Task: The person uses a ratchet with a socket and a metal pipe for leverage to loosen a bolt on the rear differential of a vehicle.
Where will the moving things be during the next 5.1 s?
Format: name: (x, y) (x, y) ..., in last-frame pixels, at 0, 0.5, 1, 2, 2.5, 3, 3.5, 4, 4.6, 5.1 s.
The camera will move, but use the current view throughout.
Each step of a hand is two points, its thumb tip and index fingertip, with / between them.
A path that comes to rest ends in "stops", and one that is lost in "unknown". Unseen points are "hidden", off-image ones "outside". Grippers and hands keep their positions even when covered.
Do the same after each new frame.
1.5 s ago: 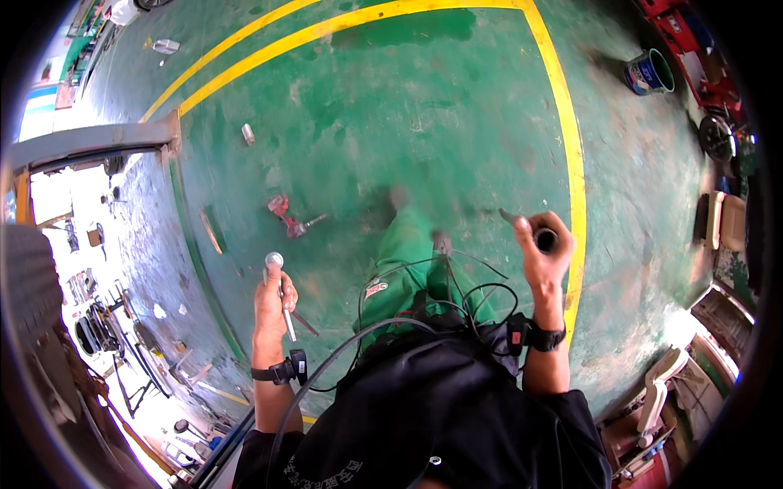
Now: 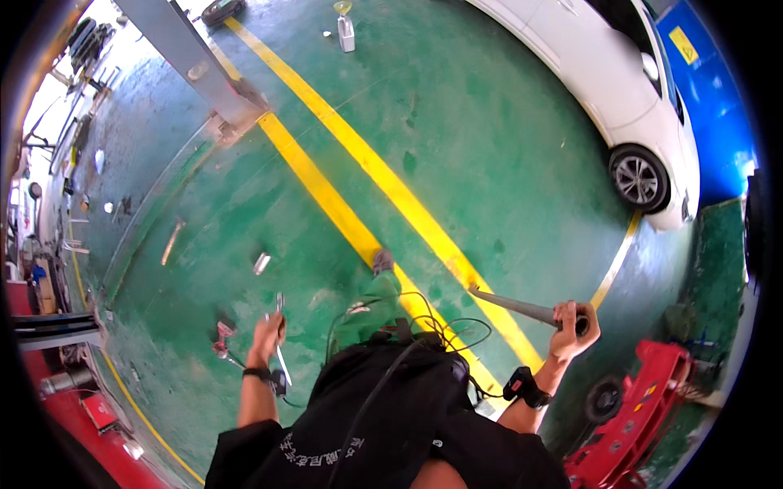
long gray metal pipe: (529, 309) (488, 12) outside outside outside outside outside outside outside outside
slim all-chrome ratchet: (279, 339) outside outside outside outside outside outside outside outside outside
L-shaped metal hex key: (269, 323) outside outside outside outside outside outside outside outside outside
left hand: (278, 310)/(282, 325) outside outside outside outside outside outside outside outside outside
right hand: (572, 303)/(567, 313) (496, 3)/(502, 4) outside outside outside outside outside outside outside outside

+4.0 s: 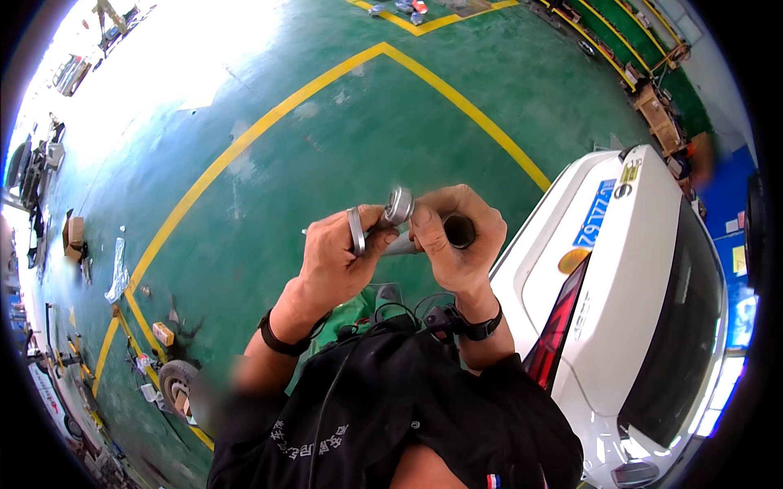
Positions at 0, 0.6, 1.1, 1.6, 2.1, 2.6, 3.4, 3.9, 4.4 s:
long gray metal pipe: (418, 241) (434, 30) outside outside outside outside outside stops
slim all-chrome ratchet: (377, 224) outside outside outside outside outside outside outside outside
L-shaped metal hex key: (356, 236) outside outside outside outside outside outside outside outside
left hand: (389, 232)/(386, 224) outside outside outside outside outside outside outside outside
right hand: (417, 211)/(423, 208) (429, 19)/(438, 22) outside outside outside outside outside outside outside

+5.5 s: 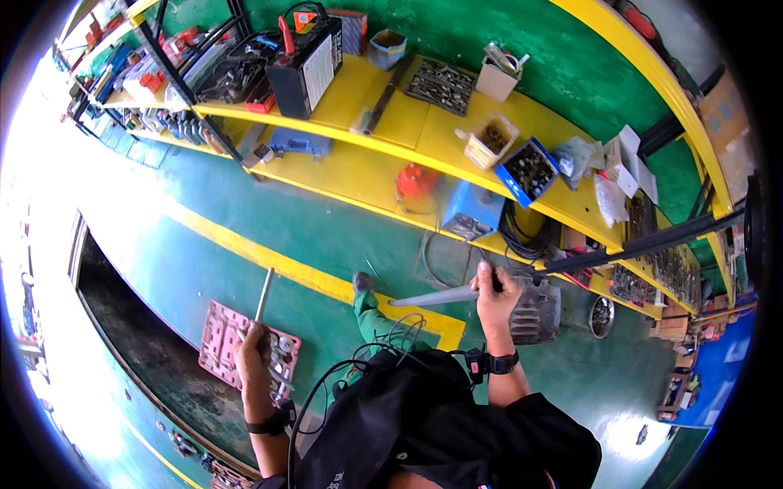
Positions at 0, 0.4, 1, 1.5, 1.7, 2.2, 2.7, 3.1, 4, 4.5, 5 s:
long gray metal pipe: (447, 296) (379, 217) (354, 196) (334, 209) (324, 211) (335, 251) (328, 259) (316, 272) (319, 250) (308, 224) (312, 224)
slim all-chrome ratchet: (263, 301) (283, 148) (348, 120) hidden hidden hidden hidden hidden hidden hidden hidden
L-shaped metal hex key: (272, 372) (267, 195) (282, 167) (292, 149) (243, 148) (218, 144) (234, 91) (222, 83) (187, 60) (171, 71) (174, 81)
chrome ratchet with black grip: hidden hidden (257, 54) (257, 54) (257, 54) (257, 54) (257, 54) (256, 53) (192, 43) (177, 54) (182, 61)
left hand: (254, 326)/(263, 333) (281, 180)/(286, 190) (356, 113)/(356, 118) (301, 143)/(297, 154) (254, 143)/(252, 155) (227, 138)/(228, 148) (259, 57)/(259, 66) (273, 52)/(269, 59) (184, 66)/(198, 60) (165, 79)/(180, 73) (181, 81)/(182, 73)
right hand: (483, 265)/(481, 281) (403, 196)/(408, 210) (404, 180)/(398, 197) (379, 183)/(373, 199) (370, 189)/(366, 203) (393, 250)/(396, 261) (375, 278)/(379, 286) (348, 317)/(350, 324) (365, 266)/(366, 273) (345, 214)/(346, 220) (345, 213)/(349, 220)

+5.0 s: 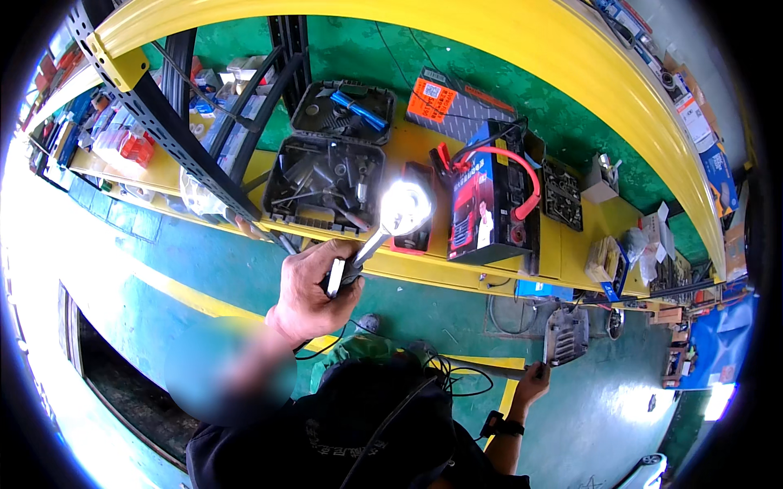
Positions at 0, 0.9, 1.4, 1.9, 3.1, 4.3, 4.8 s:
long gray metal pipe: (495, 369) (496, 368) (499, 357) (480, 357) (495, 360) (501, 368) (491, 373)
L-shaped metal hex key: (335, 279) (309, 277) (356, 294) (486, 355) hidden (463, 371) (456, 350)
chrome ratchet with black grip: (371, 247) (339, 240) (380, 280) (510, 351) (510, 367) (516, 370) (533, 365)
left hand: (355, 278)/(353, 261) (353, 283)/(333, 252) (393, 301)/(402, 269) (500, 361)/(508, 349) (512, 375)/(509, 363) (516, 377)/(512, 364) (467, 358)/(466, 345)
right hand: (539, 362)/(537, 364) (538, 357)/(537, 357) (523, 342)/(522, 346) (469, 354)/(477, 353) (484, 362)/(488, 352) (497, 358)/(500, 348) (521, 348)/(509, 358)

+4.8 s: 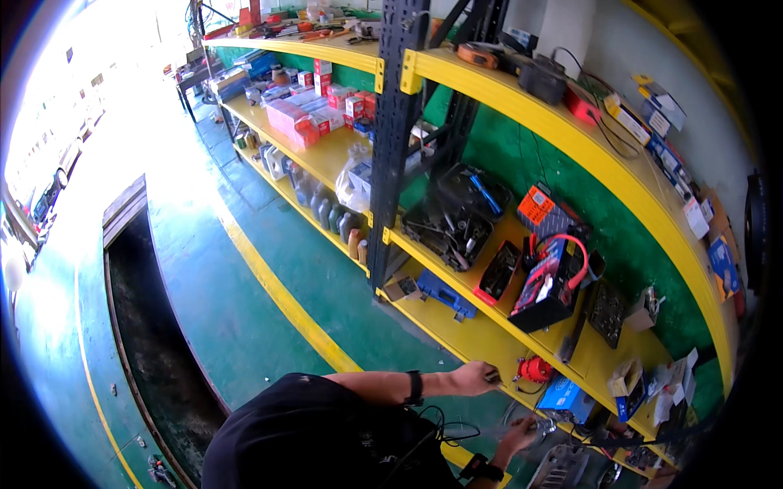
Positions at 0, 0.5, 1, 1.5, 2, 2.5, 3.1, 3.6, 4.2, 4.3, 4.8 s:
long gray metal pipe: (499, 430) (454, 408) (391, 322) (342, 261) (284, 216) (276, 217) (278, 207) (262, 232) (305, 444) outside outside
L-shaped metal hex key: (491, 377) (308, 278) (230, 248) (225, 178) (226, 110) (229, 48) (228, 72) (285, 150) (421, 326) (459, 375) hidden
chrome ratchet with black grip: (541, 427) (498, 388) (413, 296) (374, 244) (317, 202) (299, 214) (297, 212) (271, 269) (239, 476) outside hidden
left hand: (497, 385)/(499, 376) (316, 272)/(321, 286) (232, 239)/(240, 249) (229, 165)/(233, 173) (233, 105)/(235, 111) (237, 45)/(236, 45) (234, 70)/(239, 75) (286, 157)/(287, 166) (425, 342)/(410, 347) (459, 389)/(444, 389) (501, 429)/(492, 424)
right hand: (535, 414)/(520, 423) (482, 382)/(487, 385) (403, 296)/(401, 307) (362, 240)/(357, 251) (312, 200)/(306, 206) (300, 208)/(294, 214) (299, 202)/(294, 208) (288, 248)/(273, 248) (274, 488)/(278, 464) outside unknown

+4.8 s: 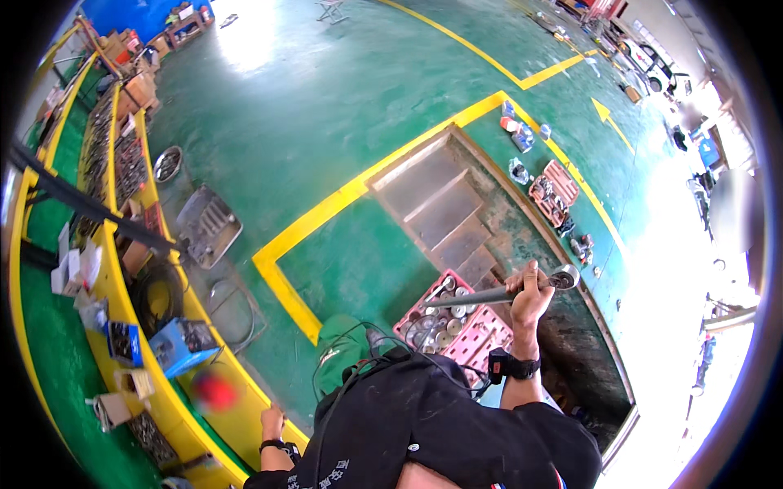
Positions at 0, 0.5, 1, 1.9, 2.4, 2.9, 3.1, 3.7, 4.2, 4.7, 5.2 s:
long gray metal pipe: (477, 297) (468, 135) (457, 49) outside outside outside outside outside outside outside outside
chrome ratchet with black grip: (551, 281) (527, 119) (507, 44) outside outside outside outside outside outside outside outside
left hand: (272, 400)/(282, 411) (257, 222)/(260, 234) (317, 70)/(309, 75) (400, 0)/(396, 3) (407, 13)/(405, 13) outside outside outside outside outside outside
right hand: (536, 259)/(524, 280) (516, 110)/(508, 123) (503, 42)/(495, 46) outside/(501, 0) outside outside outside outside outside outside outside

